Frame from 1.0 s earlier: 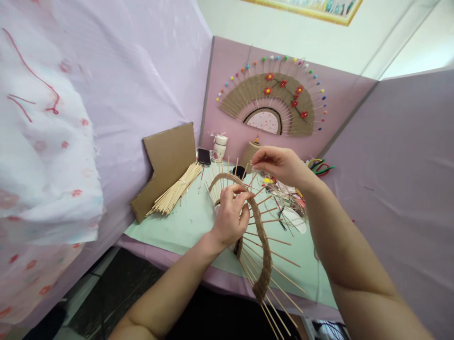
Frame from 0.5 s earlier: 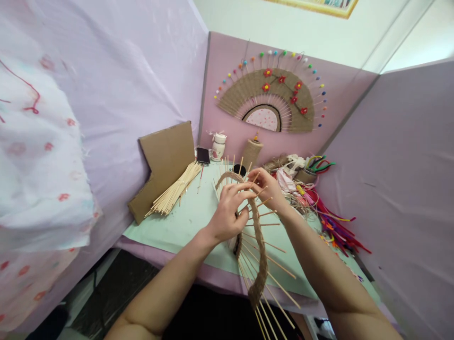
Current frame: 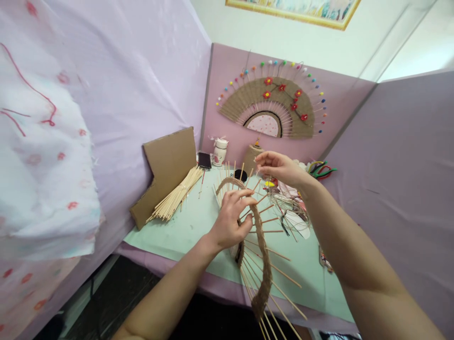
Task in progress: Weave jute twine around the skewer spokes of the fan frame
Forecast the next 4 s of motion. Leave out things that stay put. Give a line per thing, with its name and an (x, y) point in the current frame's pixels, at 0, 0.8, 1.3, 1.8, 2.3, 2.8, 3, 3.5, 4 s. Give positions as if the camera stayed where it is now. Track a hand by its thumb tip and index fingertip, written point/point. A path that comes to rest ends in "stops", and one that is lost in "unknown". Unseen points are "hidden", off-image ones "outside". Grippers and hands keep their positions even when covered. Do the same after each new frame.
jute twine strand: (255, 179) (246, 171) (245, 179) (243, 178) (243, 173) (234, 166) (234, 166) (233, 164) (230, 166)
left hand: (248, 215)/(258, 204) (250, 217)/(259, 205) (250, 213)/(258, 204) (240, 179)/(241, 176) (237, 179)/(238, 181) (235, 193)/(241, 179) (231, 193)/(240, 180) (231, 194)/(233, 173) (231, 195)/(238, 181)
right hand: (257, 170)/(256, 163) (244, 163)/(244, 159) (239, 177)/(243, 174) (235, 181)/(240, 180) (244, 170)/(246, 168) (232, 158)/(236, 160) (230, 159)/(236, 161) (231, 158)/(235, 160) (228, 161)/(230, 161)

